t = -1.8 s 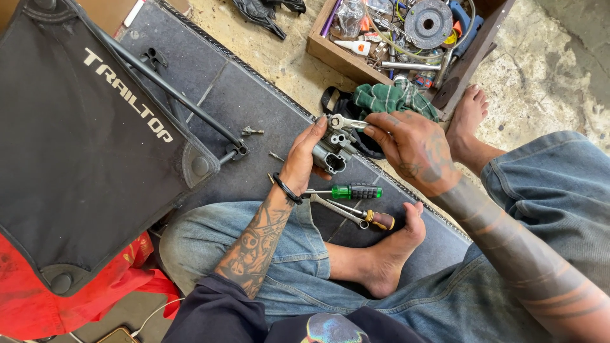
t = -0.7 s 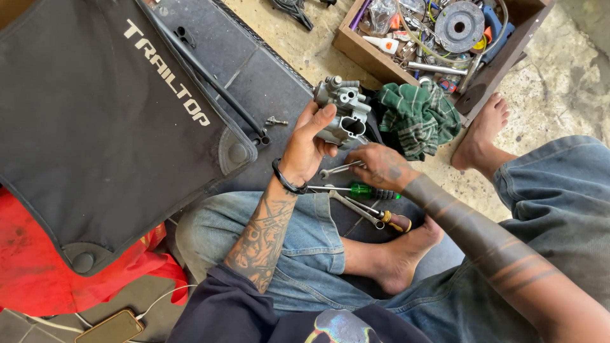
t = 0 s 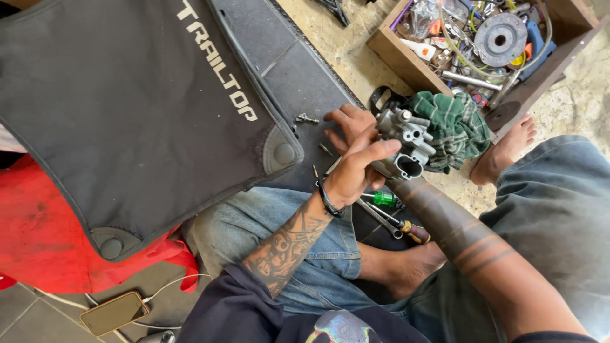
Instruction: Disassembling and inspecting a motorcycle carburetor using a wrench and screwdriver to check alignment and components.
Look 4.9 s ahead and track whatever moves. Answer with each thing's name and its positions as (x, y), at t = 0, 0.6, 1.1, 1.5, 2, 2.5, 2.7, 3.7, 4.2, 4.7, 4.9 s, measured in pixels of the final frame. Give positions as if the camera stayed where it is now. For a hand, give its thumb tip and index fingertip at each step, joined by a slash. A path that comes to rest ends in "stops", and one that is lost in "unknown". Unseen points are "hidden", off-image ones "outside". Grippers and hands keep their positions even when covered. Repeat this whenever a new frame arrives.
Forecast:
grey metal carburetor: (404, 141) (397, 141) (397, 137) (406, 145) (419, 164) (422, 161) (422, 161) (417, 155) stops
small metal screw fitting: (306, 119) (315, 120) (410, 94) (459, 117) (479, 133) (463, 145) (458, 146) (452, 147) (453, 147) (454, 140) (451, 140)
left hand: (396, 140)/(399, 123) (387, 137)/(392, 122) (385, 130)/(390, 124) (405, 131)/(417, 119) (413, 166)/(417, 139) (417, 161)/(421, 137) (418, 161)/(423, 139) (413, 153)/(414, 132) (422, 156)/(420, 140) (420, 150)/(417, 133) (420, 151)/(419, 135)
right hand: (348, 124)/(331, 123) (321, 129)/(324, 120) (407, 103)/(415, 93) (458, 127)/(465, 98) (479, 140)/(479, 113) (459, 155)/(470, 131) (455, 160)/(468, 134) (440, 156)/(457, 138) (429, 152)/(467, 148) (451, 141)/(456, 126) (447, 142)/(452, 127)

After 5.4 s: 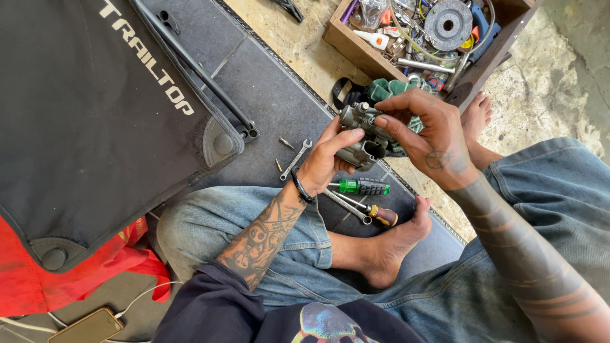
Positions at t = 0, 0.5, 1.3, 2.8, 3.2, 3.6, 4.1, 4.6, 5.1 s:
grey metal carburetor: (363, 135) (361, 135) (358, 135) (360, 136) (346, 117) (312, 93) (316, 99) (333, 116) (354, 139)
brown and yellow handled screwdriver: (372, 211) (372, 211) (372, 211) (372, 211) (372, 211) (372, 211) (369, 208) (390, 197) (464, 125)
left hand: (360, 130)/(361, 116) (357, 131)/(360, 116) (345, 120)/(350, 116) (359, 124)/(348, 121) (336, 103)/(329, 94) (285, 85)/(292, 77) (299, 81)/(297, 81) (323, 98)/(313, 96) (345, 124)/(341, 117)
right hand: (374, 118)/(379, 108) (378, 114)/(374, 104) (376, 119)/(378, 108) (368, 125)/(368, 106) (396, 104)/(374, 102) (367, 191)/(376, 187) (380, 225)/(384, 202) (385, 208)/(386, 186) (464, 126)/(472, 75)

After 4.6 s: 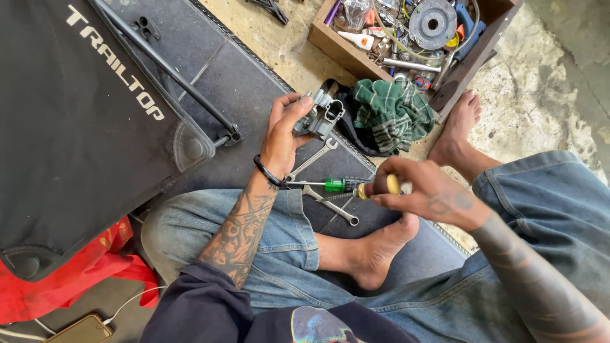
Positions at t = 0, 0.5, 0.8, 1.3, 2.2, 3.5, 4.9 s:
grey metal carburetor: (320, 114) (343, 136) (354, 146) (360, 155) stops
brown and yellow handled screwdriver: (368, 190) (427, 115) (430, 105) (398, 116) (383, 126) (378, 132) (381, 134)
left hand: (309, 97)/(300, 96) (332, 122)/(329, 116) (348, 131)/(343, 124) (354, 139)/(351, 134) stops
right hand: (374, 203)/(375, 181) (445, 118)/(449, 68) (449, 104)/(473, 48) (428, 123)/(433, 65) (429, 137)/(415, 88) (387, 136)/(404, 82) (387, 134)/(391, 92)

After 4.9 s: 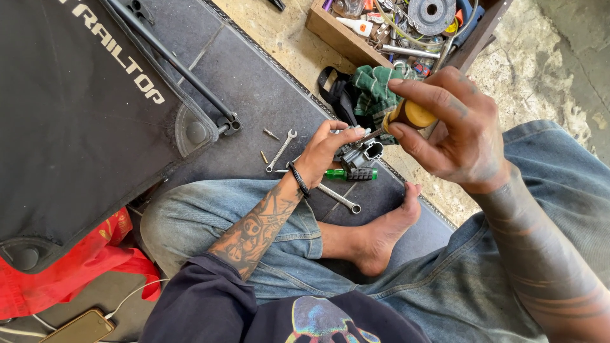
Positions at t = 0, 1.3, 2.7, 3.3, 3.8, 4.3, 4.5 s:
right hand: (390, 126)/(395, 83) (385, 134)/(396, 95) (415, 139)/(396, 79) (410, 134)/(402, 72) (412, 134)/(401, 75) (412, 135)/(402, 72) (384, 133)/(391, 86)

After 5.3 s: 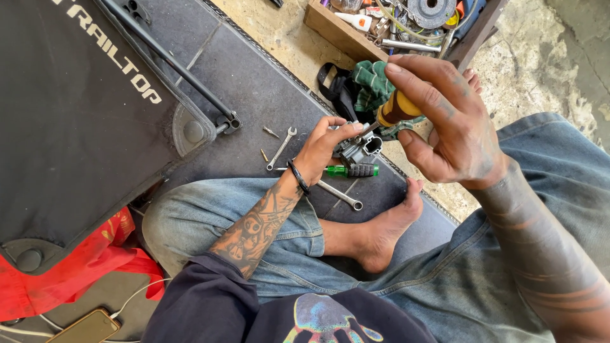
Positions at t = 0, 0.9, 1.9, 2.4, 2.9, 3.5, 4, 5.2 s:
brown and yellow handled screwdriver: (389, 113) (393, 116) (391, 122) (395, 118) (394, 119) (396, 120) (399, 123) (408, 111)
right hand: (401, 132)/(390, 73) (382, 129)/(408, 78) (380, 133)/(385, 86) (379, 128)/(380, 81) (379, 138)/(384, 76) (403, 126)/(386, 78) (400, 133)/(391, 84) (393, 125)/(390, 78)

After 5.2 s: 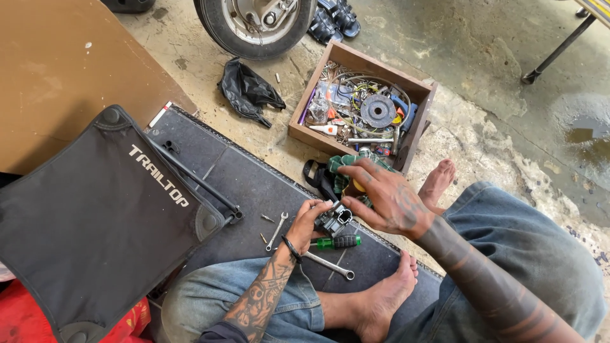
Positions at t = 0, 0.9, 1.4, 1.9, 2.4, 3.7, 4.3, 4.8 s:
grey metal carburetor: (334, 218) (334, 219) (335, 219) (334, 219) (335, 219) (326, 209) stops
brown and yellow handled screwdriver: (355, 188) (354, 189) (352, 187) (350, 188) (346, 189) (335, 177) (336, 171) (339, 170)
left hand: (332, 200)/(324, 201) (334, 201)/(326, 202) (333, 201)/(325, 201) (333, 200)/(325, 201) (333, 201)/(324, 202) (323, 192)/(313, 191) stops
right hand: (346, 199)/(337, 168) (346, 184)/(340, 163) (347, 185)/(338, 158) (347, 190)/(335, 157) (345, 188)/(331, 165) (324, 175)/(319, 159) (326, 175)/(327, 161) (328, 172)/(327, 158)

